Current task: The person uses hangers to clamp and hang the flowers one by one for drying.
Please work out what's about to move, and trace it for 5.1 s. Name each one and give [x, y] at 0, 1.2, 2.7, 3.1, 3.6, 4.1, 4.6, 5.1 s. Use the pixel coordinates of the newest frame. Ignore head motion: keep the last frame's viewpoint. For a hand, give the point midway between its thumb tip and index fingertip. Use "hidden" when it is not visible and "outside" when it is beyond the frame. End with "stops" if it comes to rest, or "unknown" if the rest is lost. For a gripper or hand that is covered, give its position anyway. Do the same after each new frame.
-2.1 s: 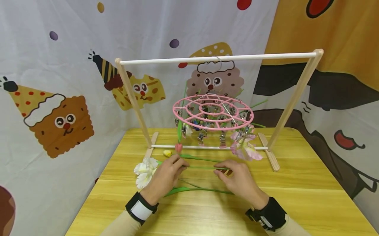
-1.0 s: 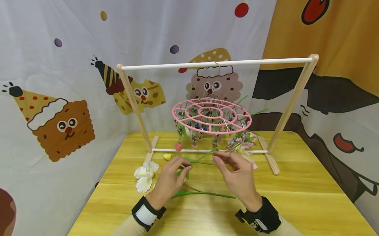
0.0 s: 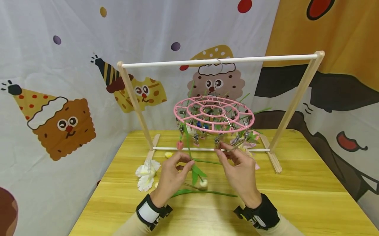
white tulip: [192, 161] [204, 163] [216, 156] [217, 155] [218, 154] [225, 151] [229, 148] [235, 147]
left hand: [196, 163] [208, 165] [219, 158] [220, 159] [218, 162] [213, 167] [207, 170] [201, 172]
right hand: [220, 150] [220, 143] [222, 144] [220, 143] [225, 142] [232, 140] [237, 139] [241, 137]

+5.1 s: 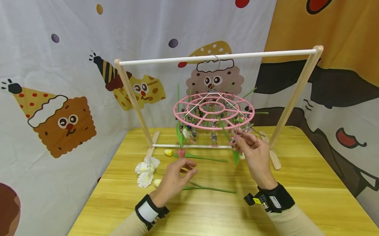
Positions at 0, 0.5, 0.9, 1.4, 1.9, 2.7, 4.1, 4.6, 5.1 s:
white tulip: [233, 144] [235, 142] [239, 140] [243, 139] [244, 136] [240, 137] [224, 143] stops
white iris flower: [152, 172] [152, 172] [152, 172] [152, 172] [152, 172] [150, 171] [154, 164] [156, 162] [167, 164]
left hand: [199, 169] [192, 170] [188, 171] [184, 176] [180, 180] [181, 176] [188, 168] [192, 164] [189, 161]
right hand: [238, 135] [242, 133] [246, 131] [249, 128] [251, 127] [257, 137] [223, 166] [221, 166] [217, 157]

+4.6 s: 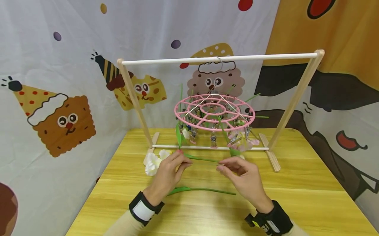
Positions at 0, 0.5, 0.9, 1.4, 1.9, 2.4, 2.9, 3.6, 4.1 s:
white iris flower: [159, 162] [170, 165] [176, 165] [183, 169] [191, 172] [198, 173] [206, 172] [212, 171] [218, 167]
left hand: [193, 165] [190, 162] [185, 160] [186, 158] [194, 160] [200, 161] [206, 161] [209, 160] [215, 157]
right hand: [223, 167] [220, 158] [217, 152] [217, 148] [213, 146] [211, 142] [214, 145] [218, 143] [221, 142]

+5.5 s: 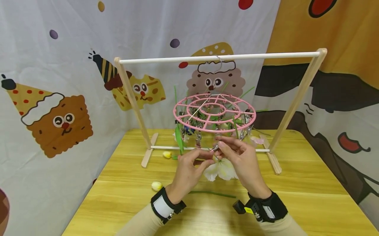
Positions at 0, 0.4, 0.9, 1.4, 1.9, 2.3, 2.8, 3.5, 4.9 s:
white iris flower: [220, 166] [226, 163] [233, 160] [240, 157] [245, 153] [248, 150] [250, 147] [242, 152] [235, 159]
yellow tulip: [194, 192] [194, 192] [194, 192] [194, 192] [197, 192] [198, 191] [201, 186] [198, 174] [189, 164]
left hand: [216, 159] [210, 165] [202, 171] [195, 184] [190, 194] [190, 194] [191, 191] [190, 181] [187, 169]
right hand: [221, 142] [227, 141] [234, 139] [243, 135] [249, 130] [254, 127] [257, 125] [250, 130] [242, 143]

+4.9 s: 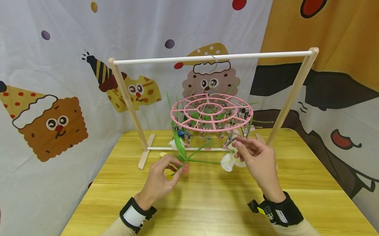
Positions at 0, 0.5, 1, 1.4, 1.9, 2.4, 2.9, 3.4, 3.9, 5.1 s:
yellow tulip: [186, 161] [179, 157] [181, 156] [185, 157] [188, 157] [194, 158] [205, 158] [210, 156] [212, 155] [215, 151]
left hand: [184, 169] [181, 165] [183, 160] [188, 161] [192, 162] [198, 164] [209, 164] [214, 160] [216, 158] [213, 163]
right hand: [239, 142] [213, 154] [206, 147] [204, 144] [201, 143] [215, 144] [223, 140] stops

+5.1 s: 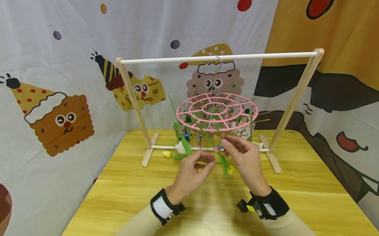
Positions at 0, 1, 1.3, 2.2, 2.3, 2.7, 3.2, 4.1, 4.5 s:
yellow tulip: [218, 150] [231, 145] [231, 144] [236, 144] [236, 144] [226, 147] [216, 150] stops
yellow tulip: [180, 157] [180, 157] [194, 160] [195, 175] [196, 176] [199, 180] [202, 179] [205, 172] [203, 169]
left hand: [216, 162] [178, 156] [178, 157] [180, 172] [181, 173] [183, 178] [184, 179] [189, 180] [195, 171]
right hand: [226, 141] [239, 136] [240, 135] [244, 135] [243, 135] [238, 138] [235, 146] [236, 168] [234, 158]

